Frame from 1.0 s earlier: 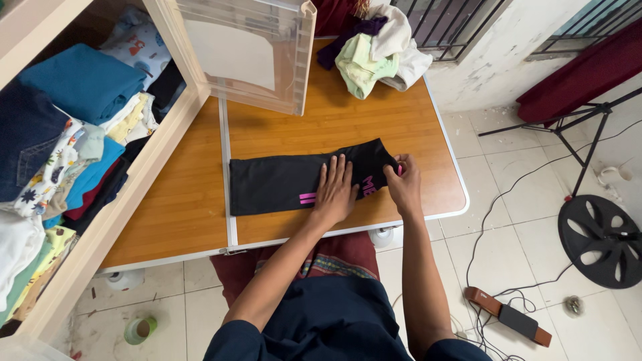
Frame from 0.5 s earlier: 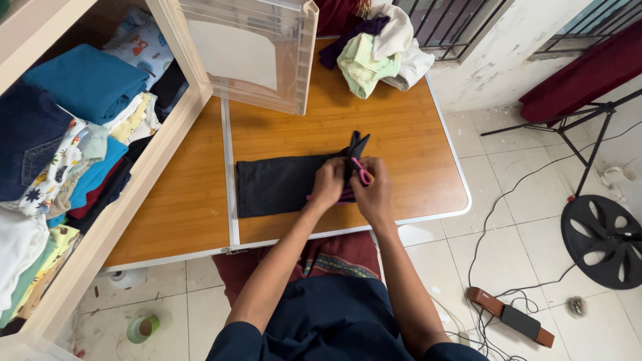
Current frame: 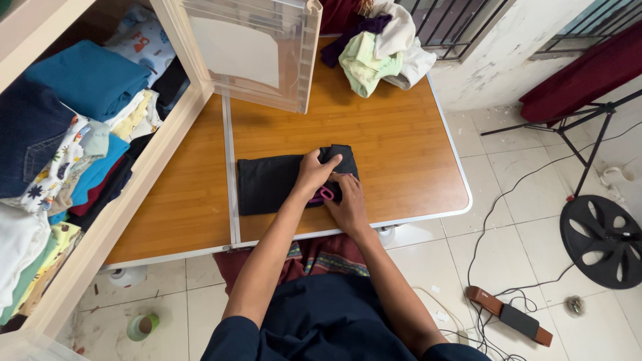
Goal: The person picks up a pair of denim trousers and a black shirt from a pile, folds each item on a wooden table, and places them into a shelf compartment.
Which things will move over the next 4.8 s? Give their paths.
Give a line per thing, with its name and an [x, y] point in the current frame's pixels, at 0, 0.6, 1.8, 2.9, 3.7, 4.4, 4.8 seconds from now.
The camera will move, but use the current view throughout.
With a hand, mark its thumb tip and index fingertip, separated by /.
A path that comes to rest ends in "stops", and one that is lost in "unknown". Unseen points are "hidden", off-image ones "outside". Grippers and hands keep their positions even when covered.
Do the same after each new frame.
black shirt with pink print: [298, 182] [297, 181] [297, 184] [321, 181] [310, 182] [298, 177] [296, 178]
left hand: [338, 157]/[329, 159] [327, 154]/[318, 144] [315, 163]/[314, 146] [333, 153]/[334, 165] [295, 161]/[281, 151] [295, 173]/[290, 158] [304, 185]/[290, 160]
right hand: [327, 198]/[330, 178] [322, 205]/[322, 188] [346, 187]/[347, 182] [353, 167]/[361, 160] [294, 213]/[298, 192] [317, 192]/[312, 178] [304, 191]/[309, 170]

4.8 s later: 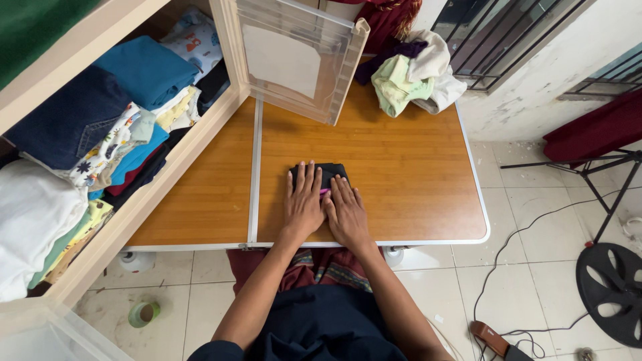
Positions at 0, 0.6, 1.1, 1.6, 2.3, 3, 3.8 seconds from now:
black shirt with pink print: [321, 187] [317, 183] [315, 186] [320, 190] [320, 206] [287, 177] [188, 70]
left hand: [328, 195]/[316, 168] [327, 199]/[314, 165] [326, 194]/[308, 165] [314, 188]/[297, 163] [311, 201]/[294, 197] [261, 174]/[246, 165] [155, 83]/[143, 69]
right hand: [328, 200]/[334, 180] [314, 192]/[319, 169] [323, 180]/[327, 160] [332, 189]/[339, 173] [329, 196]/[342, 185] [308, 167]/[303, 166] [216, 60]/[209, 53]

